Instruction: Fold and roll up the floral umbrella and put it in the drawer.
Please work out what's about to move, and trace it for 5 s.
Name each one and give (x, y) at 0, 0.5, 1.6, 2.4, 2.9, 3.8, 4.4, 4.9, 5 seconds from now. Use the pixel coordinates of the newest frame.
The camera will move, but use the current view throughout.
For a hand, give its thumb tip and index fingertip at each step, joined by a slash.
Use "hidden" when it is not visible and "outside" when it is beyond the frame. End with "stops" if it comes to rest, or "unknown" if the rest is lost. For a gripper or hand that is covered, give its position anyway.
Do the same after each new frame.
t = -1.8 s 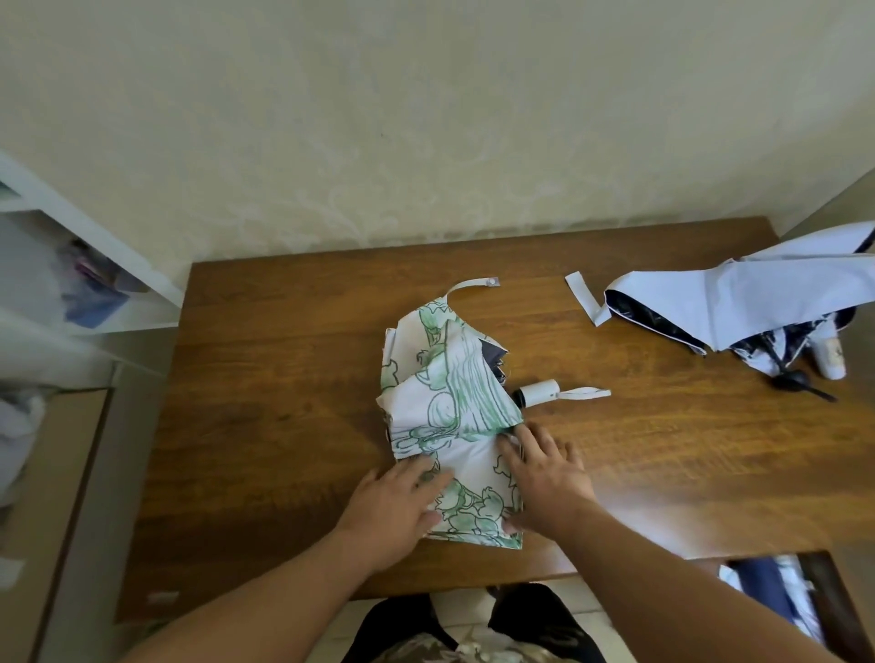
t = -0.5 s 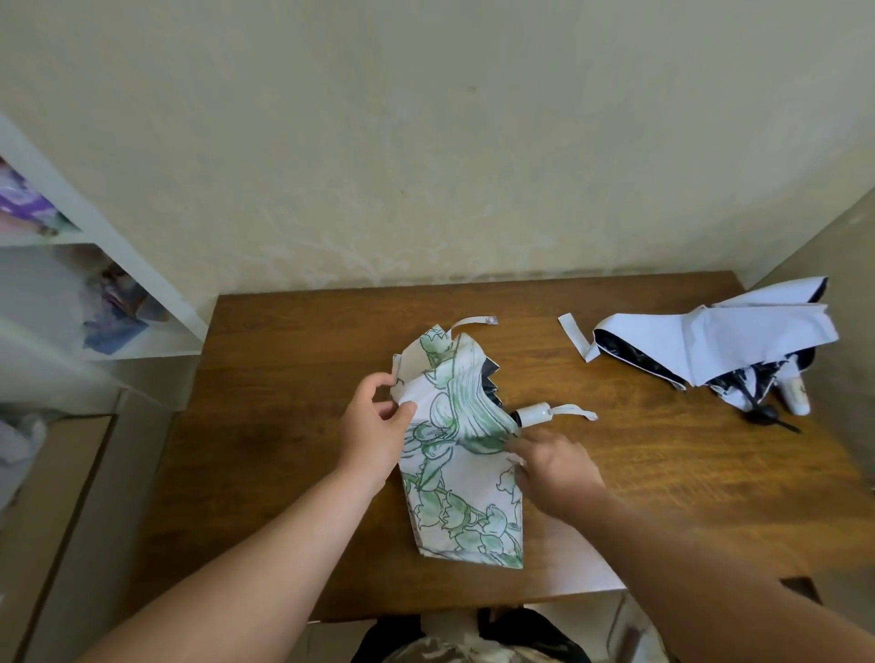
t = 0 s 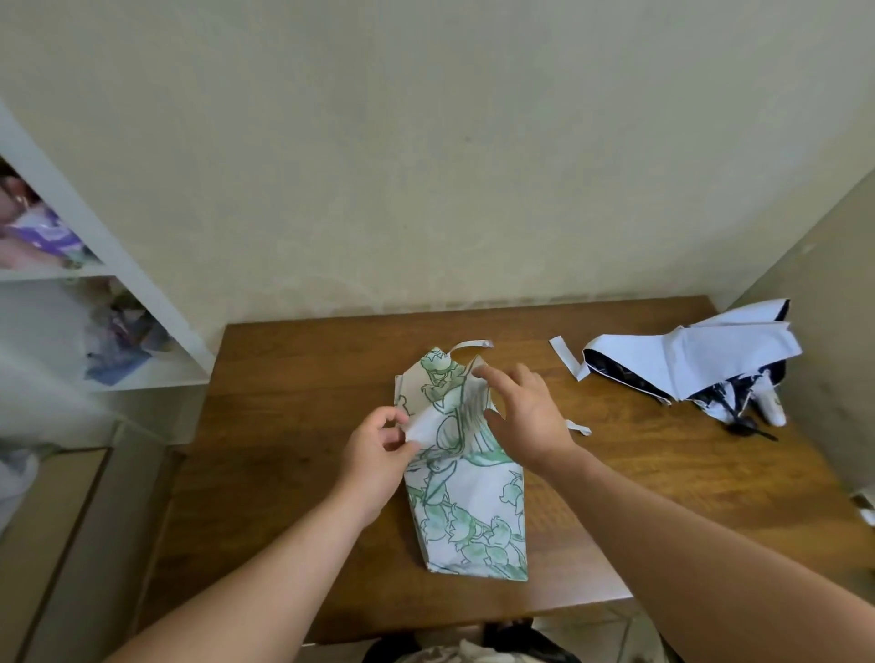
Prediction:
left hand: (419, 442)/(411, 424) (410, 447)/(407, 428) (416, 448)/(414, 432) (420, 457)/(418, 454) (441, 528)/(456, 472) (458, 542)/(485, 506) (426, 585)/(441, 545) (453, 534)/(474, 491) (453, 538)/(476, 494)
right hand: (491, 410)/(478, 366) (499, 421)/(486, 408) (503, 414)/(506, 410) (493, 459)/(484, 424) (541, 523)/(513, 507) (486, 527)/(471, 479) (504, 554)/(483, 474) (506, 553)/(496, 471) (506, 552)/(497, 472)

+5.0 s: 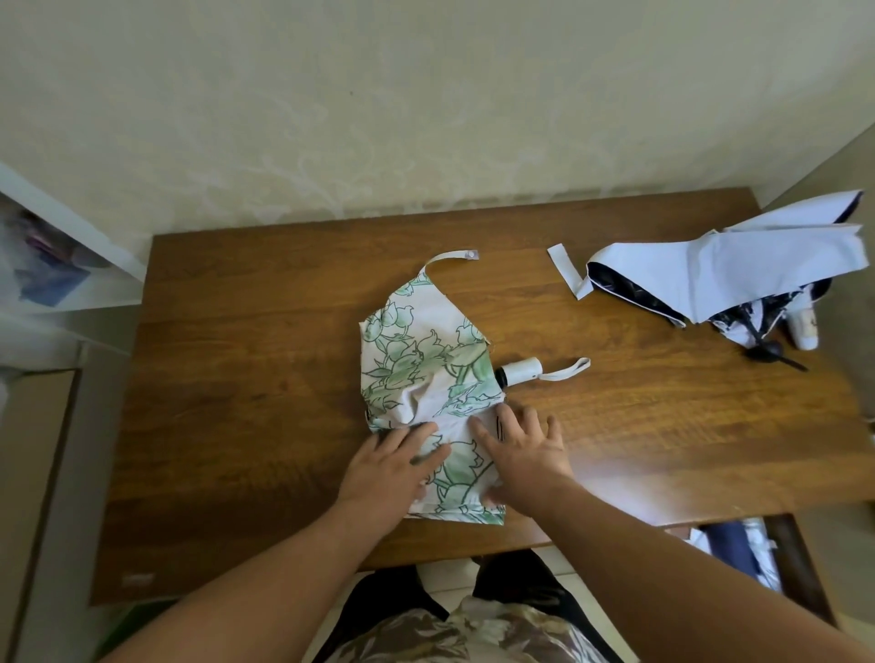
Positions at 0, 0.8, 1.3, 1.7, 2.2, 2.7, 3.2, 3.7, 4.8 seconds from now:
green and white floral umbrella: (432, 396) (434, 403) (434, 408) (434, 414) (432, 412) (435, 411) (430, 417) (424, 420) (434, 404)
left hand: (423, 481)/(449, 434) (378, 449)/(377, 457) (393, 390)/(386, 386) (391, 371)/(387, 376) (389, 375)/(376, 371) (373, 380)/(380, 359) (391, 395)/(387, 348) (372, 394)/(372, 385) (374, 508)/(383, 495)
right hand: (481, 493)/(475, 410) (483, 503)/(481, 425) (508, 420)/(521, 437) (470, 332)/(449, 277) (451, 330)/(447, 327) (490, 358)/(484, 348) (482, 364)/(479, 355) (477, 382)/(482, 374) (525, 533)/(498, 516)

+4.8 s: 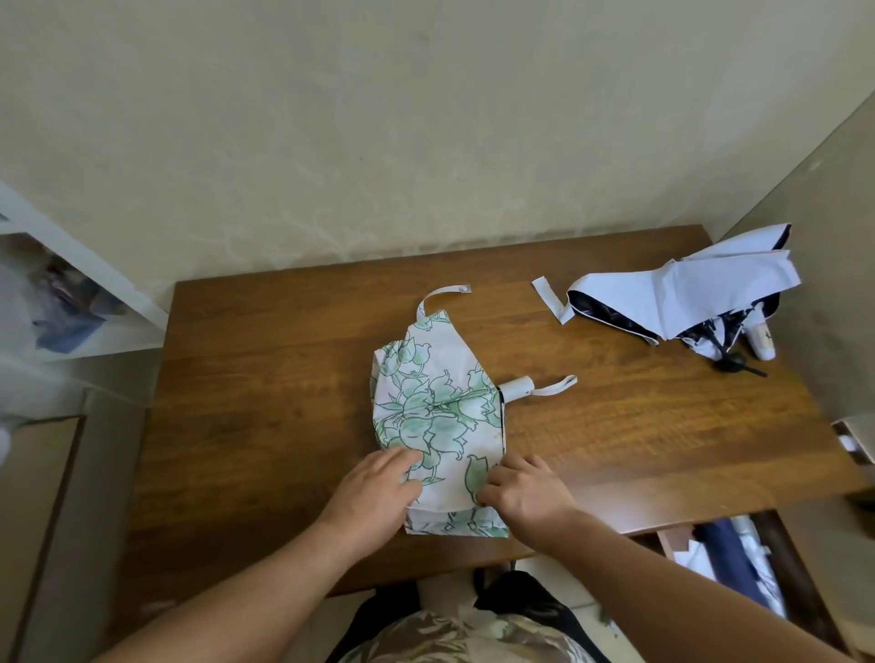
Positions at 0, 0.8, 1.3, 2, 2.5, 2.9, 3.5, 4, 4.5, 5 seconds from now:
left hand: (389, 521)/(397, 507) (400, 519)/(427, 503) (446, 484)/(447, 443) (414, 523)/(437, 481) (398, 395)/(387, 381) (405, 382)/(404, 359) (396, 390)/(402, 373) (393, 395)/(402, 379) (398, 407)/(401, 389) (401, 416)/(397, 389)
right hand: (530, 537)/(505, 523) (477, 510)/(460, 437) (504, 498)/(493, 439) (481, 523)/(487, 434) (482, 523)/(489, 435) (483, 525)/(486, 434) (476, 369)/(472, 315) (482, 364)/(460, 331) (472, 380)/(461, 357) (490, 390)/(480, 365)

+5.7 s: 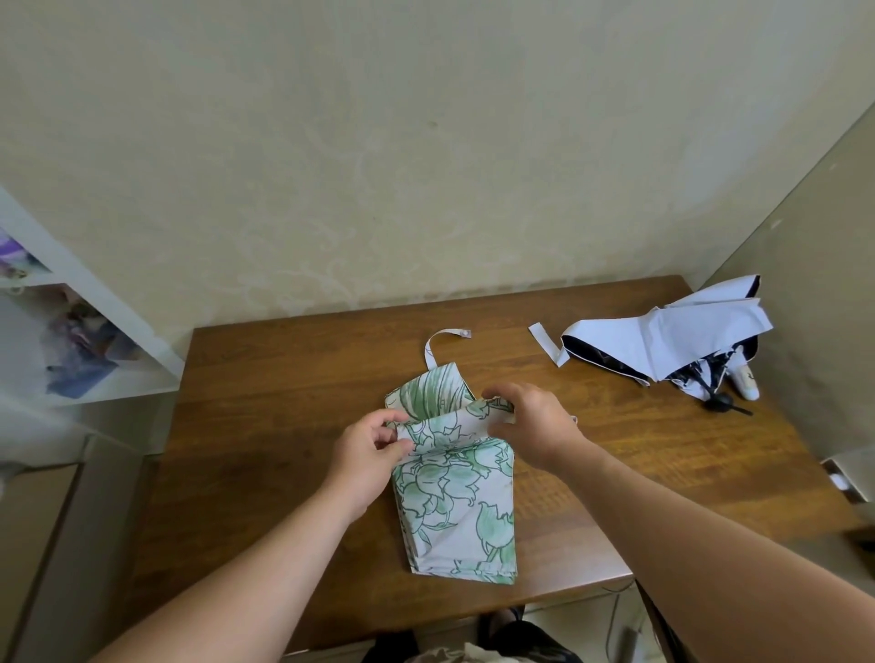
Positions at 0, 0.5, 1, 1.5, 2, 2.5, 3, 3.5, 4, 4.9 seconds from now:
left hand: (409, 442)/(408, 416) (414, 458)/(412, 442) (415, 515)/(420, 507) (396, 544)/(422, 533) (418, 531)/(448, 493) (421, 566)/(456, 538) (437, 535)/(461, 515) (417, 586)/(435, 535) (428, 546)/(426, 546) (411, 426)/(416, 416)
right hand: (492, 426)/(485, 395) (501, 447)/(496, 428) (523, 516)/(516, 508) (522, 537)/(495, 526) (518, 539)/(501, 537) (461, 536)/(445, 486) (482, 548)/(484, 470) (484, 550)/(487, 475) (492, 554)/(484, 473) (491, 514)/(498, 490)

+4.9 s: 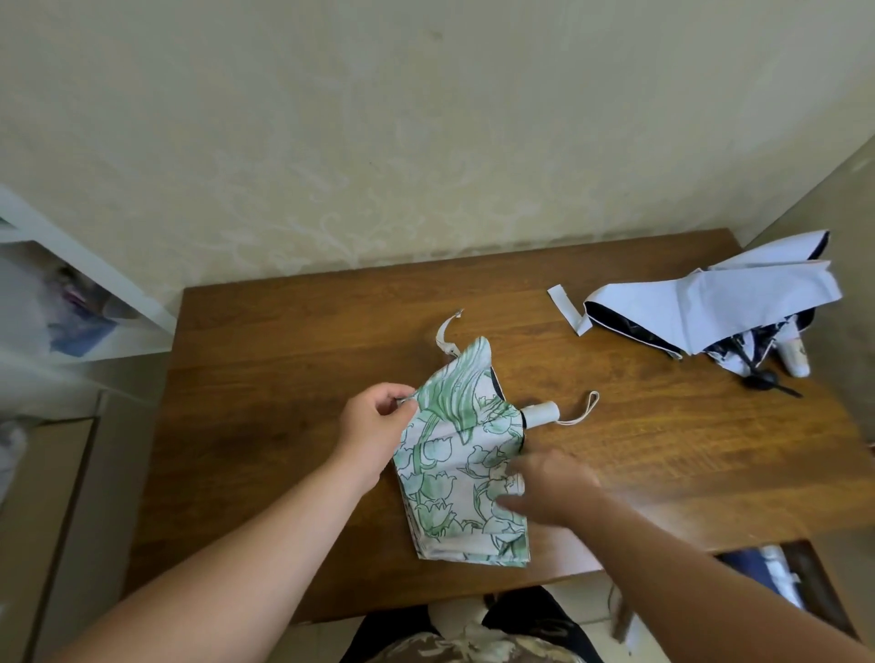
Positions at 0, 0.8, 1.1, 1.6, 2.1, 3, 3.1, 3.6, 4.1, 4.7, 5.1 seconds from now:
green and white floral umbrella: (462, 451) (468, 484) stops
left hand: (410, 405)/(416, 394) (418, 452)/(421, 436) (409, 492)/(424, 478) (434, 503)/(459, 465) (461, 548)/(473, 505) (442, 550)/(462, 492) (441, 556)/(458, 496) (447, 564)/(461, 506) (443, 535)/(458, 502) (459, 474)/(451, 422) (451, 474)/(434, 440)
right hand: (496, 499)/(506, 471) (523, 423)/(508, 418) (523, 481)/(515, 480) (524, 528)/(514, 515) (502, 470)/(488, 460) (527, 490)/(518, 491) (499, 510)/(495, 511) (485, 502)/(466, 477) (497, 502)/(495, 476) (514, 509)/(497, 481) (452, 450)/(447, 425)

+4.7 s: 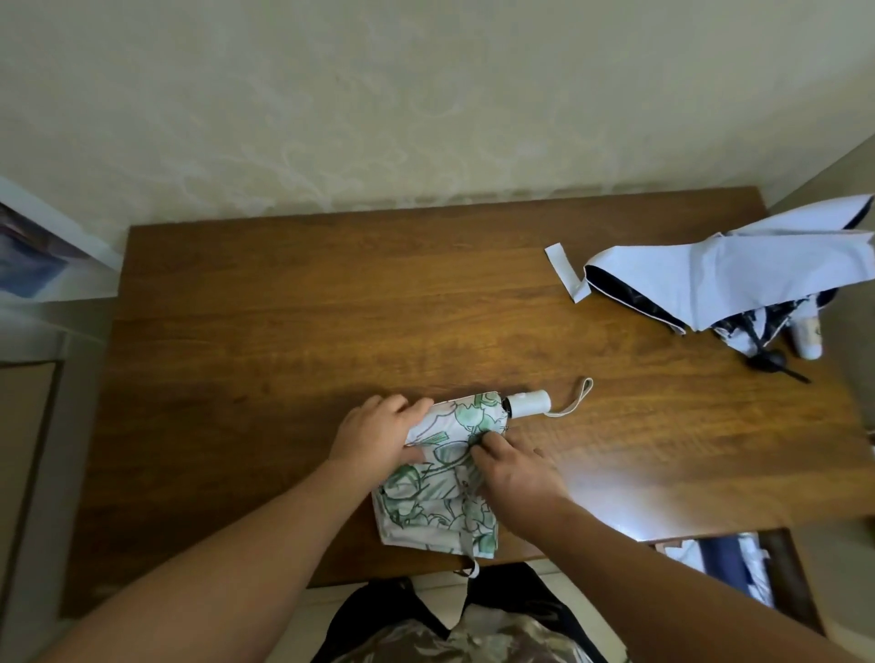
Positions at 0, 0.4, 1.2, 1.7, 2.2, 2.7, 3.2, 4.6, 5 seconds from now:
green and white floral umbrella: (440, 458) (437, 459) (417, 405) (376, 346) (508, 339) (656, 376) (708, 369) (516, 281) (452, 246)
left hand: (431, 450)/(427, 393) (424, 448)/(408, 412) (394, 415)/(378, 380) (302, 336)/(323, 314) (442, 368)/(413, 299) (585, 378)/(575, 312) (618, 383)/(597, 339) (398, 296)/(413, 249) (385, 281)/(376, 250)
right hand: (488, 488)/(473, 457) (425, 425)/(422, 397) (444, 407)/(444, 362) (417, 357)/(416, 285) (610, 338)/(636, 260) (778, 391)/(773, 327) (774, 403)/(749, 251) (613, 369)/(596, 314) (451, 290)/(471, 183)

